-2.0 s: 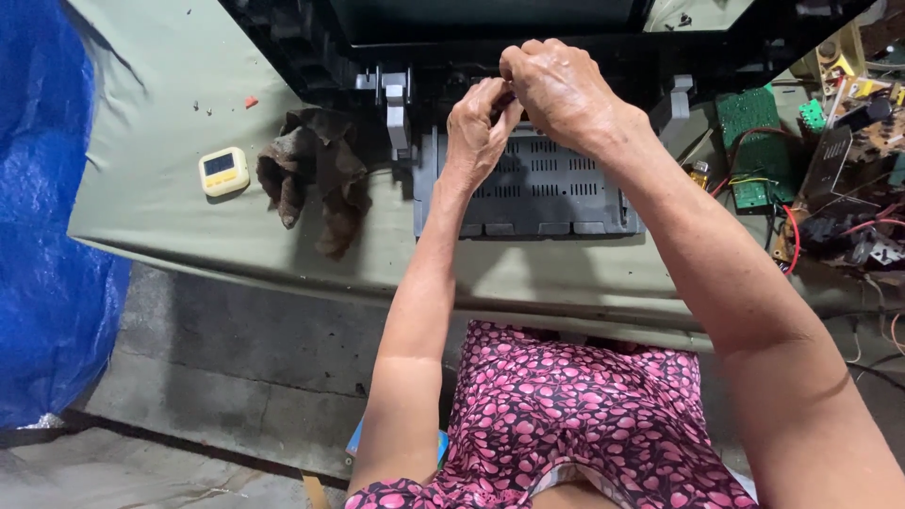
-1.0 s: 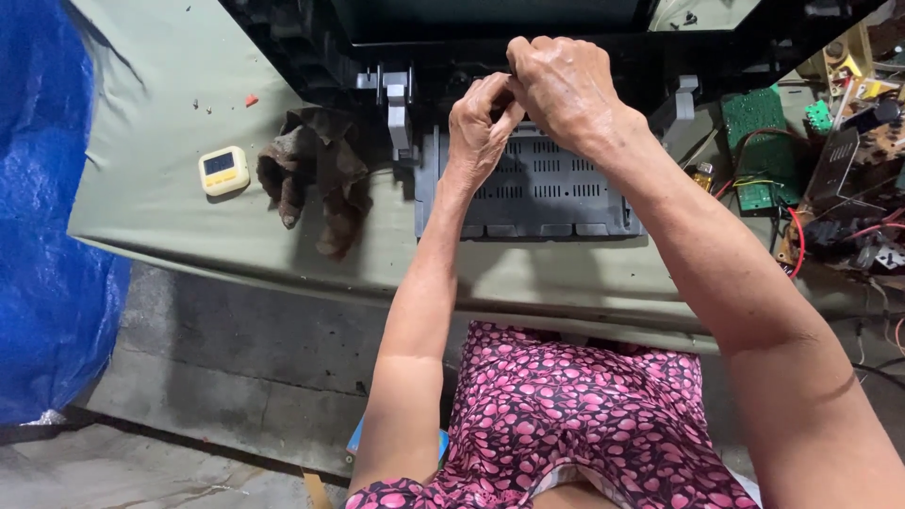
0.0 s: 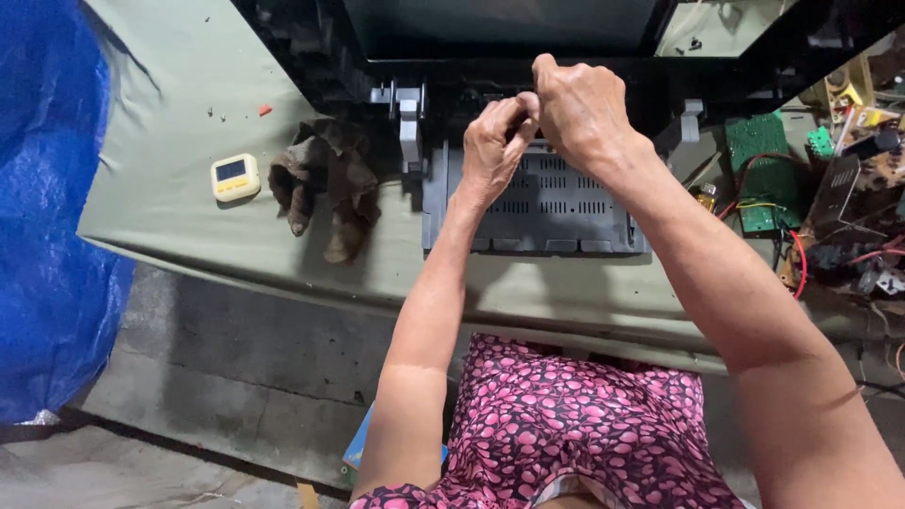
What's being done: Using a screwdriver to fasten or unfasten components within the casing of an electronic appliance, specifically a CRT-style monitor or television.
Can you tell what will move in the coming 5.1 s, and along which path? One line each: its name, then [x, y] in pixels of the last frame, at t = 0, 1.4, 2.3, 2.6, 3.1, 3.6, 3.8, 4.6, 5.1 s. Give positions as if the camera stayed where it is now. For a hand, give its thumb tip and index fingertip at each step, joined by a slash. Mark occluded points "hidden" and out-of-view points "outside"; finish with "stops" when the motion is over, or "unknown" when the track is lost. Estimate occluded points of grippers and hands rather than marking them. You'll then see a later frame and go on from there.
blue and black screwdriver with yellow cap: hidden hidden [539, 78] [561, 83] [574, 90] [575, 93] [580, 89] [539, 94] [530, 95]
left hand: [529, 120]/[530, 117] [524, 125]/[521, 125] [534, 107]/[538, 79] [556, 106]/[563, 87] [565, 113]/[576, 104] [570, 115]/[574, 97] [569, 118]/[579, 105] [536, 115]/[539, 98] [528, 118]/[530, 98]
right hand: [526, 94]/[553, 88] [518, 107]/[531, 102] [524, 83]/[553, 74] [557, 89]/[575, 79] [563, 95]/[585, 88] [573, 100]/[583, 89] [563, 93]/[589, 91] [533, 99]/[544, 91] [524, 99]/[535, 90]

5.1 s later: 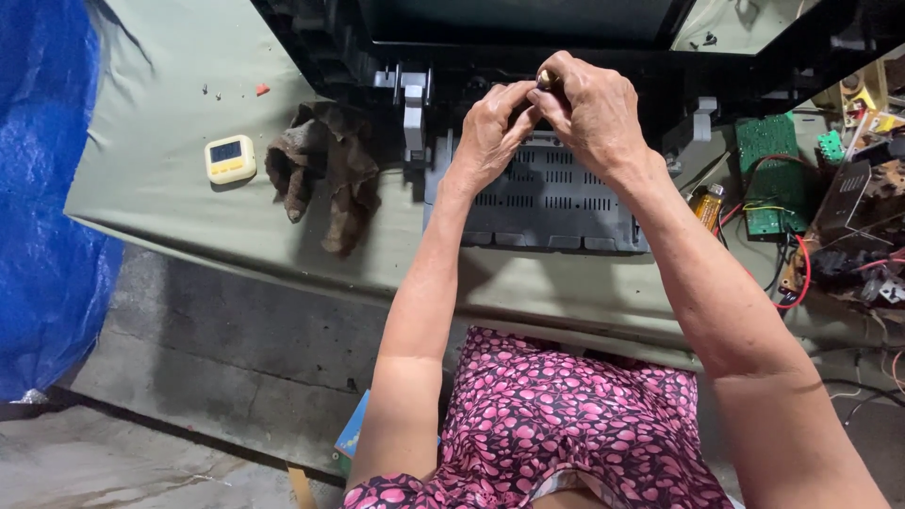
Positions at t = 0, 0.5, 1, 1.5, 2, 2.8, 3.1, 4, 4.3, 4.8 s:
left hand: [539, 109]/[543, 88] [539, 113]/[545, 87] [538, 112]/[545, 100] [533, 118]/[545, 110] [544, 112]/[555, 107] [536, 114]/[547, 112] [534, 114]/[544, 113] [538, 110]/[531, 97] [529, 116]/[532, 109] [532, 114]/[535, 101]
right hand: [537, 89]/[549, 80] [529, 92]/[553, 85] [532, 93]/[551, 83] [532, 95]/[548, 84] [536, 85]/[556, 76] [530, 85]/[545, 77] [527, 87]/[541, 78] [531, 97]/[519, 74] [534, 94]/[522, 72] [529, 94]/[539, 82]

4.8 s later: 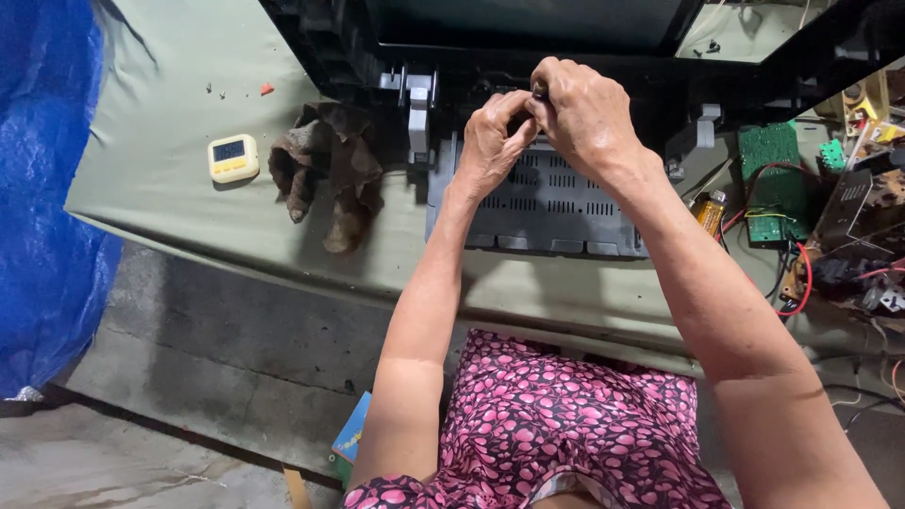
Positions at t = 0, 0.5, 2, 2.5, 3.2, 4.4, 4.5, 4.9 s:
blue and black screwdriver with yellow cap: [539, 92] [541, 94] [586, 92] [587, 96] [585, 99] [586, 106] stops
left hand: [537, 119]/[541, 106] [539, 119]/[545, 110] [575, 122]/[575, 117] [575, 127]/[582, 115] [574, 130]/[583, 128] [575, 132]/[578, 127] [574, 132]/[583, 127] [571, 135]/[571, 130]
right hand: [534, 99]/[545, 87] [540, 98]/[545, 88] [570, 97]/[589, 93] [573, 103]/[588, 95] [568, 106]/[588, 97] [577, 111]/[587, 99] [568, 108]/[591, 97] [579, 114]/[586, 101]

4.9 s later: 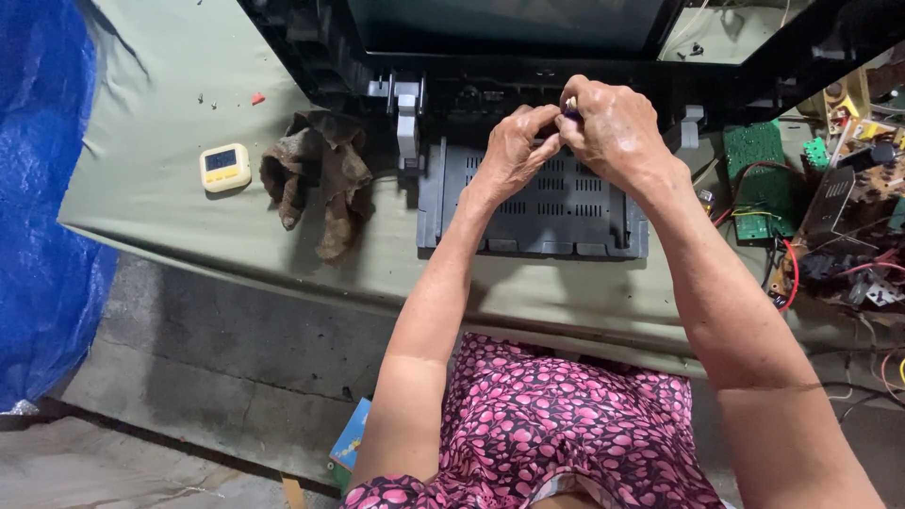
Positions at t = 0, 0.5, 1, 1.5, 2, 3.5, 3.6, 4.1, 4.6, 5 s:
blue and black screwdriver with yellow cap: [568, 110] [573, 99] [550, 96] [534, 101] [531, 105] [528, 105] [529, 104] [529, 100] stops
left hand: [556, 138]/[555, 133] [563, 128]/[573, 121] [538, 125]/[547, 118] [521, 132]/[530, 123] [518, 132]/[519, 127] [525, 129]/[524, 131] [524, 130]/[526, 132] [522, 129]/[529, 131] [523, 128]/[533, 123] [521, 126]/[527, 123]
right hand: [563, 118]/[570, 105] [556, 101]/[580, 95] [539, 104]/[552, 95] [523, 109]/[536, 99] [526, 111]/[530, 100] [519, 105]/[531, 95] [520, 105]/[531, 95] [517, 103]/[531, 89] stops

